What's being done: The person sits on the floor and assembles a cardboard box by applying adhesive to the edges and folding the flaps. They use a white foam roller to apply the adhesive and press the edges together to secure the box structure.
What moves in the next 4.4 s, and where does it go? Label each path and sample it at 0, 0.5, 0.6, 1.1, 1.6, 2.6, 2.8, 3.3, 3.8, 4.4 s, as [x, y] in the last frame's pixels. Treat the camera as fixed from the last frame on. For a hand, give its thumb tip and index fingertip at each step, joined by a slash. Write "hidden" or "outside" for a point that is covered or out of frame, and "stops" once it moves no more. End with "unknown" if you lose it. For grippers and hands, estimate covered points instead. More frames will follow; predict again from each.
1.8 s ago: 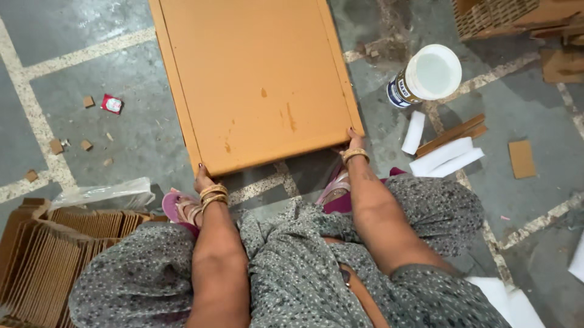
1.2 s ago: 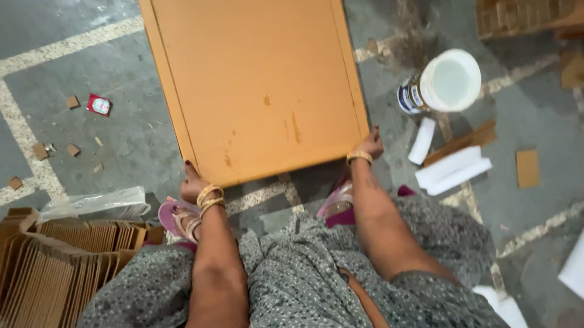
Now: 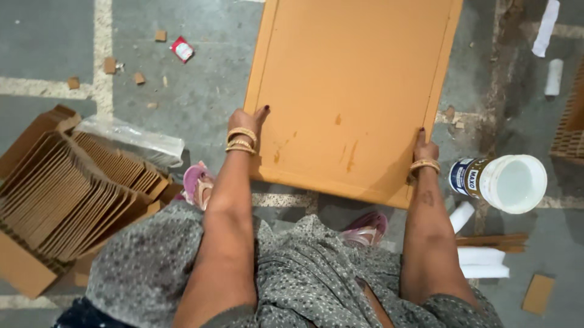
large orange-brown cardboard panel: [351, 94] [346, 84] [342, 84] [336, 102] [330, 97] [329, 91] [332, 84] [327, 103] [329, 102] [343, 72]
left hand: [268, 109]/[248, 118] [267, 96]/[242, 106] [265, 94]/[241, 101] [260, 63]/[249, 78] [272, 27]/[262, 45] [285, 5]/[270, 13] [284, 5]/[268, 14] [259, 77]/[248, 90] [252, 101]/[237, 114] [244, 116]/[229, 120]
right hand: [421, 124]/[422, 145] [418, 113]/[420, 135] [416, 112]/[417, 134] [421, 96]/[420, 119] [426, 63]/[425, 84] unknown

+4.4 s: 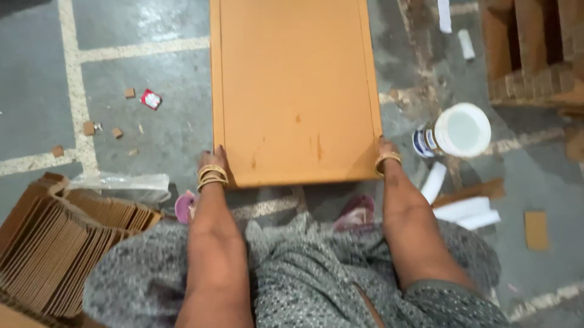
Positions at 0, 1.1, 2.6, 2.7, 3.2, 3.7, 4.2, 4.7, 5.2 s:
large orange-brown cardboard panel: [294, 89] [299, 121] [294, 132] [294, 127] [288, 132] [301, 136] [303, 120] [311, 121] [312, 118]
left hand: [221, 145]/[209, 152] [234, 179]/[230, 187] [303, 184]/[306, 192] [295, 176]/[297, 180] [236, 173]/[237, 177] [242, 167]/[234, 173] [244, 162]/[216, 179] [237, 164]/[225, 171] [239, 163]/[226, 167]
right hand: [380, 135]/[390, 145] [379, 175]/[371, 177] [311, 178]/[311, 178] [314, 172]/[314, 171] [378, 170]/[374, 171] [385, 167]/[381, 171] [372, 157]/[373, 154] [379, 159]/[378, 156] [379, 162]/[378, 159]

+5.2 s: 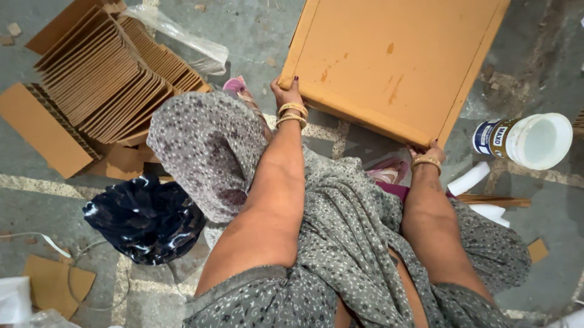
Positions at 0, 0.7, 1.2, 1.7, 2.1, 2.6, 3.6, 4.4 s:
large orange-brown cardboard panel: [392, 60] [393, 52] [387, 42] [388, 38] [385, 46] [394, 27] [399, 1] [412, 7]
left hand: [296, 79]/[280, 79] [286, 94]/[267, 89] [284, 99]/[266, 93] [315, 99]/[314, 106] [327, 105]/[324, 111] [342, 106]/[339, 110] [363, 115]/[364, 116] [285, 91]/[287, 101]
right hand: [435, 137]/[434, 133] [427, 142]/[427, 140] [423, 143]/[420, 142] [408, 132]/[407, 131] [396, 132]/[396, 128] [386, 121]/[386, 117] [358, 119]/[358, 116] [444, 159]/[434, 163]

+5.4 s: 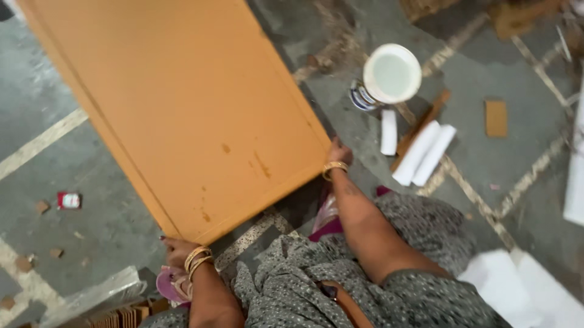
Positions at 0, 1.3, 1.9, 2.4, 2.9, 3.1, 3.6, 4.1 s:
large orange-brown cardboard panel: [182, 109] [217, 143] [225, 146] [212, 144] [214, 158] stops
left hand: [161, 237]/[180, 243] [229, 199]/[205, 190] [251, 188]/[232, 178] [203, 213]/[174, 204] [217, 208]/[187, 198] [216, 208]/[187, 197] [226, 212]/[198, 195] [228, 230]/[194, 207]
right hand: [336, 135]/[338, 146] [272, 170]/[278, 150] [257, 183]/[260, 163] [251, 191]/[252, 168] [299, 150]/[294, 145] [397, 134]/[397, 129] [424, 224]/[433, 232] [357, 197]/[370, 185]

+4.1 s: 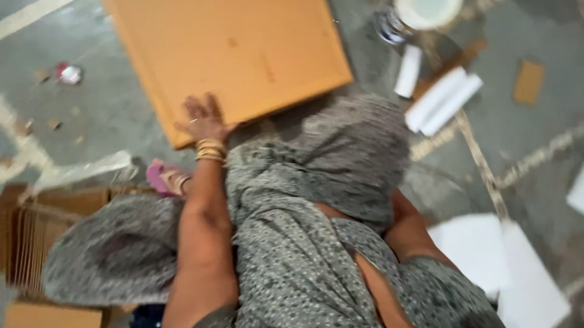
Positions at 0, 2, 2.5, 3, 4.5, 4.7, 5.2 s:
honeycomb cardboard strip: hidden [241, 28] [216, 77] [278, 73] outside [210, 44] outside
left hand: [242, 124]/[209, 93] [251, 120]/[222, 89] [249, 119]/[218, 91] [253, 119]/[221, 94] [246, 120]/[217, 96] [244, 117]/[216, 94] [248, 118]/[220, 92]
right hand: [384, 112]/[400, 102] [252, 21]/[257, 30] [226, 84]/[213, 78] [286, 82]/[276, 76] [225, 6]/[227, 4] [231, 55]/[218, 48] outside/[251, 2]

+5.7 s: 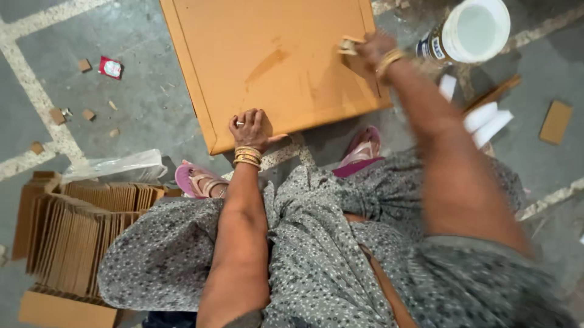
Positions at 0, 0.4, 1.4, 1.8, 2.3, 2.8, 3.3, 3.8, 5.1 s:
honeycomb cardboard strip: [363, 50] [473, 147] [429, 263] stops
small brown cardboard scrap: hidden hidden [470, 209] [470, 209] [450, 237] [381, 144] [392, 127] outside outside
small brown cardboard scrap: hidden hidden [439, 144] [439, 144] [439, 144] [399, 145] [400, 128] outside outside
left hand: [285, 138]/[261, 112] [290, 137]/[268, 110] [278, 120]/[261, 93] [262, 115]/[251, 98] [244, 126]/[235, 113] [274, 143]/[278, 112] [283, 148]/[289, 114] [279, 147]/[279, 116] [277, 142]/[277, 108]
right hand: [352, 55]/[360, 51] [472, 148]/[474, 148] [411, 199]/[410, 200] [434, 205]/[433, 210] [438, 226]/[442, 230] [371, 144]/[372, 139] [385, 128]/[384, 127] outside [500, 131]/[496, 133]

